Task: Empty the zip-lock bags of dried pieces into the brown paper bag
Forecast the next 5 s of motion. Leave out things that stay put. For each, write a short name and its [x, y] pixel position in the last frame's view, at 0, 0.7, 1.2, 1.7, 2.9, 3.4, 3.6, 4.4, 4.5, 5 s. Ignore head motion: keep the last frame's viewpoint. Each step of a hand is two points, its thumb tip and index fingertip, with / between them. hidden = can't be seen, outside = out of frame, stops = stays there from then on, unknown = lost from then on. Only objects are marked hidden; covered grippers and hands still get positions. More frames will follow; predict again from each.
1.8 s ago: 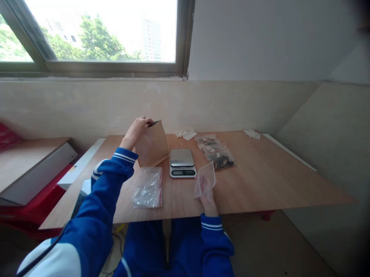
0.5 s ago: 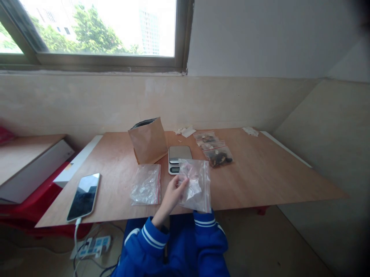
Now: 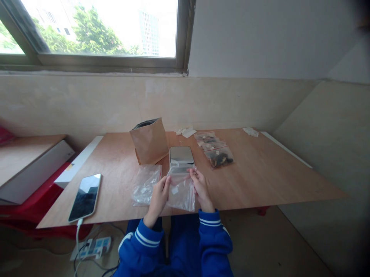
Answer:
empty clear zip-lock bag: [181, 189] [153, 183] [156, 186] [154, 183] hidden hidden hidden hidden hidden hidden
stack of empty zip-lock bags: [146, 185] [146, 185] [154, 187] [152, 186] [145, 188] stops
zip-lock bag for dried pieces: [220, 157] [220, 157] [220, 157] [220, 157] [207, 165] [181, 195] [170, 190] stops
left hand: [171, 177]/[172, 187] [147, 177]/[140, 168] [146, 179]/[142, 172] [156, 181]/[156, 169] [162, 182]/[160, 169] [174, 182]/[171, 190] [166, 178]/[167, 185] [170, 180]/[170, 190] [171, 180]/[172, 191] [171, 181]/[172, 195]
right hand: [189, 168]/[186, 171] [202, 170]/[199, 172] [203, 171]/[199, 173] [203, 171]/[200, 174] [215, 168]/[222, 162] [192, 171]/[198, 164] [171, 182]/[174, 181] [170, 181]/[169, 186] [170, 179]/[169, 183] [171, 183]/[168, 187]

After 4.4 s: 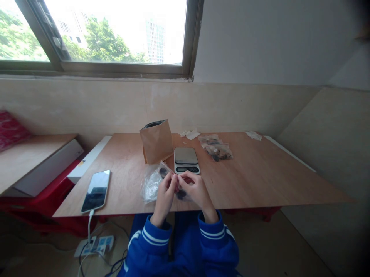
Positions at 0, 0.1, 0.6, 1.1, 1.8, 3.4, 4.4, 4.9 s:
zip-lock bag for dried pieces: [175, 182] [175, 182] [176, 183] [176, 184] [189, 175] [180, 182] [165, 178] [165, 179]
left hand: [178, 175]/[177, 185] [178, 175]/[179, 186] [178, 177]/[179, 190] [177, 177]/[180, 188] [175, 182]/[170, 195] [171, 170]/[175, 169] [161, 169]/[165, 168] [159, 169]/[163, 167]
right hand: [177, 176]/[176, 181] [178, 174]/[176, 178] [179, 178]/[175, 182] [176, 181]/[173, 179] [204, 167]/[208, 173] [191, 165]/[196, 172] [163, 172]/[161, 167] [159, 171]/[161, 171]

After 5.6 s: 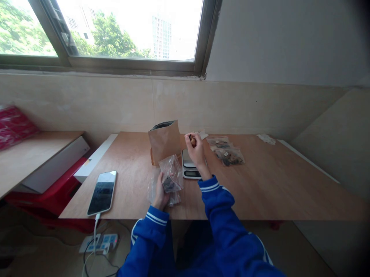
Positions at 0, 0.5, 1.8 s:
handful of brown dried pieces: [193, 140] [169, 121] hidden
right hand: [187, 137]/[186, 138] [164, 120]/[165, 121] [164, 118]/[167, 120]

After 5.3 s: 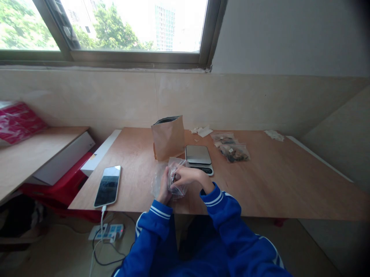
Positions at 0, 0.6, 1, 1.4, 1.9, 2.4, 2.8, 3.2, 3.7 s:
handful of brown dried pieces: [175, 177] [175, 171] [176, 169] [179, 157] [175, 114] hidden hidden hidden hidden
right hand: [172, 188]/[173, 184] [170, 177]/[167, 174] [173, 176]/[168, 173] [178, 161]/[176, 157] [174, 117]/[171, 113] [169, 122]/[169, 126] [174, 122]/[170, 123] [173, 175]/[173, 180] [172, 193]/[171, 190]

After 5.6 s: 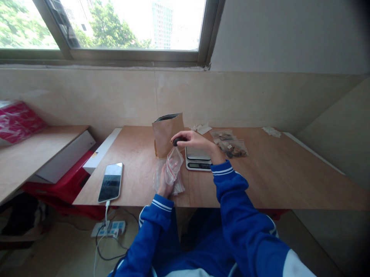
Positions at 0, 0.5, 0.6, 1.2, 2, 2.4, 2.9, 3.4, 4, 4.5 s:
zip-lock bag for dried pieces: [173, 166] [173, 165] [173, 165] [173, 165] [191, 172] [181, 169] [171, 174] [172, 174] [181, 176] [181, 176]
zip-lock bag for dried pieces: [235, 148] [235, 148] [235, 148] [235, 148] [235, 148] [235, 148] [237, 148] [236, 146] [216, 176] [186, 165]
handful of dark dried pieces: [180, 140] [169, 106] [168, 112] hidden hidden hidden hidden hidden hidden hidden
left hand: [169, 164]/[172, 159] [168, 164]/[173, 159] [168, 164]/[173, 159] [168, 164]/[173, 160] [177, 164]/[181, 166] [166, 162]/[168, 163] [162, 168]/[152, 160] [182, 177]/[174, 166] [200, 175]/[198, 175] [185, 167]/[187, 171]
right hand: [177, 144]/[171, 141] [167, 110]/[163, 107] [166, 115]/[162, 113] [168, 117]/[166, 122] [199, 160]/[194, 167] [184, 176]/[183, 174] [226, 157]/[231, 152] [232, 153]/[231, 151] [219, 158]/[215, 159] [189, 170]/[186, 168]

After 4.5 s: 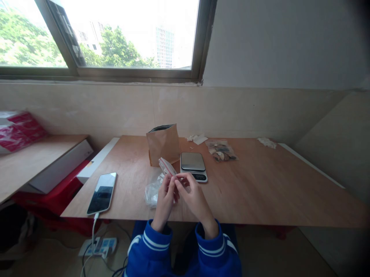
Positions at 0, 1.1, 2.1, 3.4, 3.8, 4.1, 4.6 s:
zip-lock bag for dried pieces: [172, 175] [193, 178] [168, 177] [164, 175] [163, 175] stops
handful of dark dried pieces: hidden hidden hidden [167, 163] [166, 166] [173, 161] [179, 117]
left hand: [175, 178]/[177, 182] [158, 174]/[162, 185] [159, 175]/[163, 174] [158, 175]/[167, 173] [165, 178]/[164, 172] [162, 177]/[160, 172] [160, 177]/[160, 173]
right hand: [178, 180]/[176, 179] [204, 171]/[202, 176] [175, 176]/[173, 172] [165, 165]/[165, 164] [165, 172]/[162, 161] [168, 165]/[168, 156] [173, 116]/[178, 109]

